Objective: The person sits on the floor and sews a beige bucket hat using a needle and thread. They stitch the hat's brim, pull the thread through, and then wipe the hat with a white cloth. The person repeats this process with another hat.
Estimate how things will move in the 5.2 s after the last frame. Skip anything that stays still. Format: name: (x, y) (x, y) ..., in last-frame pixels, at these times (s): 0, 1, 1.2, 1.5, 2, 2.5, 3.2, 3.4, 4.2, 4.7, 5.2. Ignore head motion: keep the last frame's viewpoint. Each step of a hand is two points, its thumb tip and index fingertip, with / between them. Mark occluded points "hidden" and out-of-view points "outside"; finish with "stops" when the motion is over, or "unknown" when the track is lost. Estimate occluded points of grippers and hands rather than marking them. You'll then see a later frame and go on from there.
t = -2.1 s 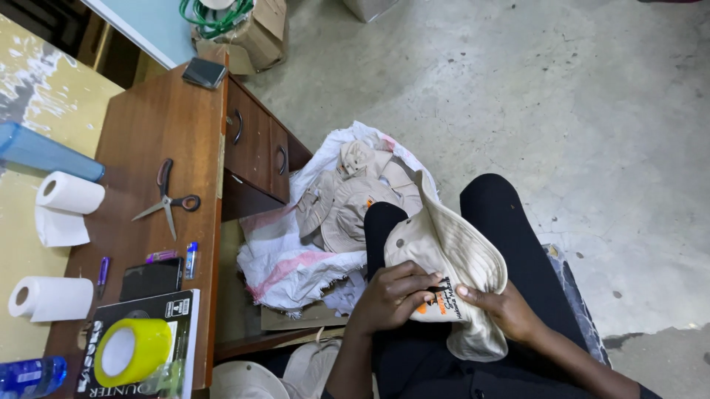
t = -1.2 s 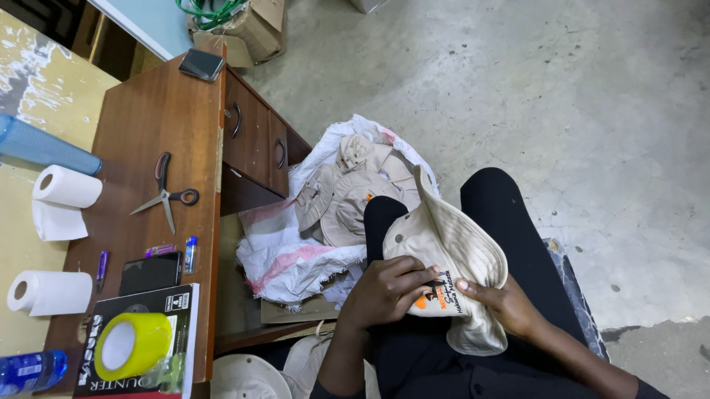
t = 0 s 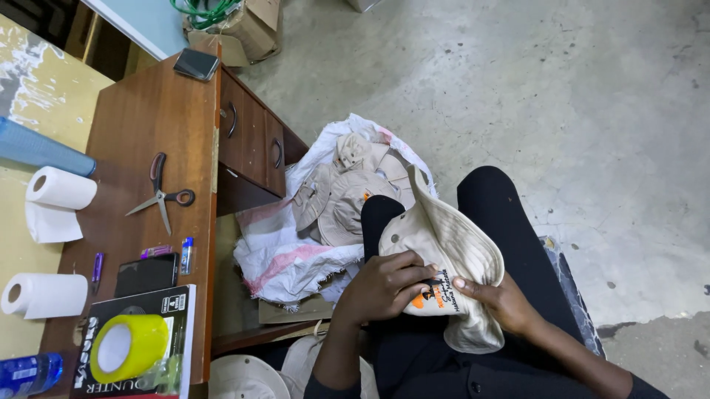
beige bucket hat with orange logo: (448, 259) (446, 259) (446, 257) (446, 257) (446, 260) (448, 259) (468, 252) (463, 239) (464, 211) (446, 239) (440, 237)
left hand: (427, 285)/(435, 274) (422, 284)/(432, 267) (422, 285)/(433, 269) (423, 285)/(434, 272) (422, 281)/(434, 263) (421, 274)/(429, 262) (370, 248)/(374, 235) (434, 287)/(448, 268) (358, 246)/(363, 231) (432, 248)/(437, 244) (429, 253)/(425, 258)
right hand: (454, 282)/(444, 252) (451, 281)/(441, 254) (451, 281)/(442, 250) (452, 281)/(443, 252) (452, 281)/(444, 249) (453, 280)/(445, 252) (485, 262)/(463, 257) (485, 259)/(477, 269) (486, 225)/(488, 218) (448, 305)/(444, 300) (460, 321)/(445, 297)

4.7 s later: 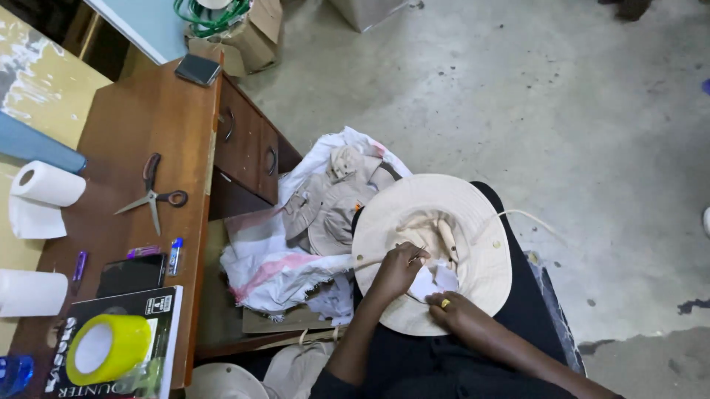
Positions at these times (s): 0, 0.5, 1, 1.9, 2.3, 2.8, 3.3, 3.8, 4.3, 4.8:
white embroidery backing sheet: (433, 283) (432, 272) (427, 274) (439, 272) (437, 274) (408, 257) (344, 295) (417, 308) (414, 309) (349, 271)
small dark thread snips: hidden hidden (392, 268) (418, 261) (390, 260) (358, 259) (304, 262) hidden hidden hidden
left hand: (421, 258)/(426, 255) (418, 264)/(413, 269) (409, 263)/(401, 266) (424, 264)/(421, 259) (428, 257)/(426, 260) (382, 249)/(384, 253) (326, 257)/(329, 259) (429, 255)/(428, 254) (424, 248)/(419, 261) (338, 248)/(345, 249)
right hand: (434, 317)/(431, 311) (446, 332)/(432, 308) (430, 258)/(429, 249) (437, 258)/(436, 255) (434, 254)/(432, 253) (453, 246)/(447, 249) (442, 247)/(442, 250) (434, 254)/(430, 252) (437, 245)/(435, 246) (443, 244)/(439, 248)

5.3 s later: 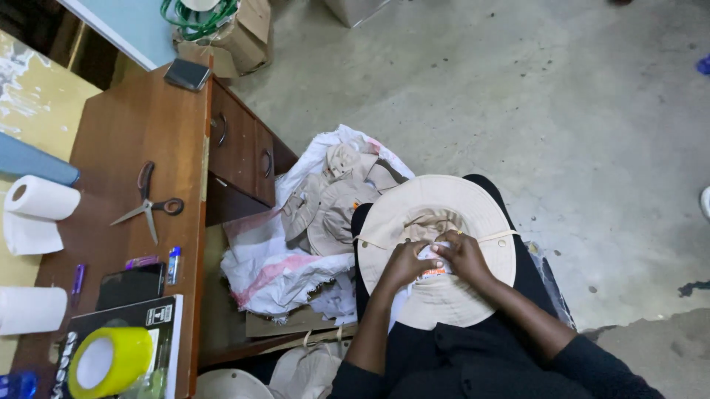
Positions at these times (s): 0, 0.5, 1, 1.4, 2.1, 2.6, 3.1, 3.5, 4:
beige bucket hat with orange logo: (436, 248) (436, 239) (430, 241) (431, 241) (431, 244) (430, 245) (430, 244) (428, 242) (392, 248)
white embroidery backing sheet: (399, 301) (430, 245) (402, 291) (440, 250) (471, 274) (470, 275) (414, 218) (413, 206) (500, 221)
small dark thread snips: hidden hidden hidden (396, 240) (444, 309) (441, 304) (439, 302) (435, 302) hidden
left hand: (439, 262)/(434, 248) (439, 244)/(434, 248) (424, 242)/(422, 238) (405, 237)/(408, 229) (436, 299)/(438, 297) (432, 297)/(439, 287) (429, 310)/(438, 291) (420, 320)/(441, 286) (334, 292)/(346, 265)
right hand: (432, 246)/(434, 240) (442, 234)/(443, 233) (455, 216)/(454, 213) (439, 238)/(432, 242) (465, 275)/(452, 268) (473, 281)/(456, 265) (420, 229)/(414, 213) (419, 212)/(418, 218) (510, 206)/(500, 198)

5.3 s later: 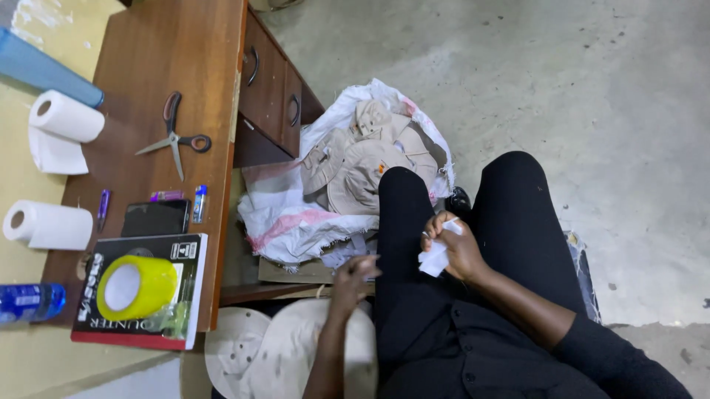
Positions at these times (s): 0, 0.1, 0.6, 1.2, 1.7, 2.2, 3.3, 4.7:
beige bucket hat with orange logo: (363, 177) (363, 177) (363, 177) (363, 177) (400, 188) (502, 221) (531, 228) (527, 229)
white embroidery backing sheet: (437, 254) (428, 251) (407, 238) hidden hidden hidden hidden hidden
small dark thread snips: hidden hidden (384, 229) hidden hidden hidden (492, 263) (489, 263)
left hand: (369, 260)/(374, 257) (406, 254)/(412, 245) (406, 229)/(406, 228) (355, 217)/(353, 218) (390, 190)/(386, 191) (433, 219)/(440, 213) (487, 272)/(492, 249) (485, 273)/(492, 248)
right hand: (432, 237)/(437, 231) (425, 234)/(430, 232) (403, 243)/(393, 213) (411, 293)/(402, 261) (438, 283)/(433, 273) (571, 226)/(511, 225) (517, 255)/(514, 228) (512, 258)/(511, 232)

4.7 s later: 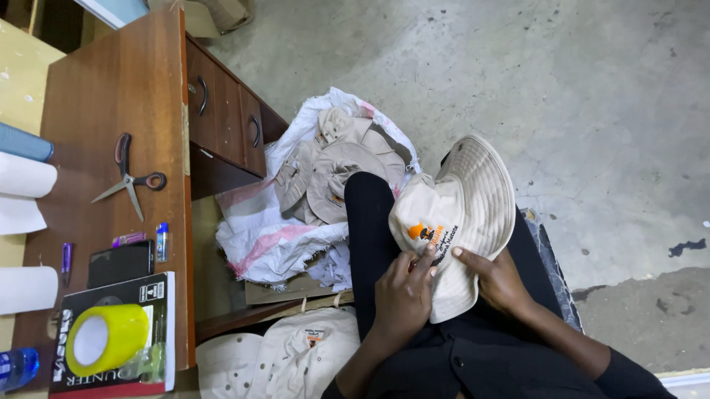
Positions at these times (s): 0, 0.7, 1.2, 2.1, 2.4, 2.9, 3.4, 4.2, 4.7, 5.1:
left hand: (431, 271)/(432, 246) (429, 270)/(428, 248) (434, 268)/(430, 245) (426, 270)/(423, 247) (426, 268)/(422, 250) (418, 264)/(413, 247) (419, 260)/(415, 247) (414, 258)/(415, 244) (416, 261)/(416, 241) (421, 261)/(419, 242)
right hand: (455, 253)/(455, 225) (454, 252)/(454, 223) (452, 253)/(450, 227) (454, 256)/(443, 236) (456, 259)/(445, 247) (462, 269)/(459, 261) (464, 259)/(453, 252) (463, 274)/(460, 259) (474, 253)/(464, 250) (473, 256)/(457, 246)

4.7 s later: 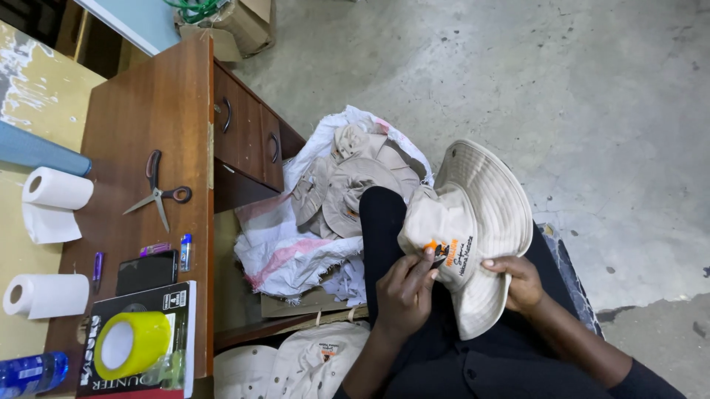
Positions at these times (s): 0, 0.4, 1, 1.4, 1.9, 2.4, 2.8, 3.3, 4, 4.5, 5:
right hand: (491, 265)/(480, 262) (490, 268)/(473, 258) (488, 271)/(470, 256) (485, 283)/(485, 273) (483, 281)/(481, 273) (485, 271)/(465, 261) (484, 273)/(460, 261) (483, 272)/(466, 264) (483, 272)/(467, 263) (486, 270)/(466, 258) (482, 284)/(482, 274)

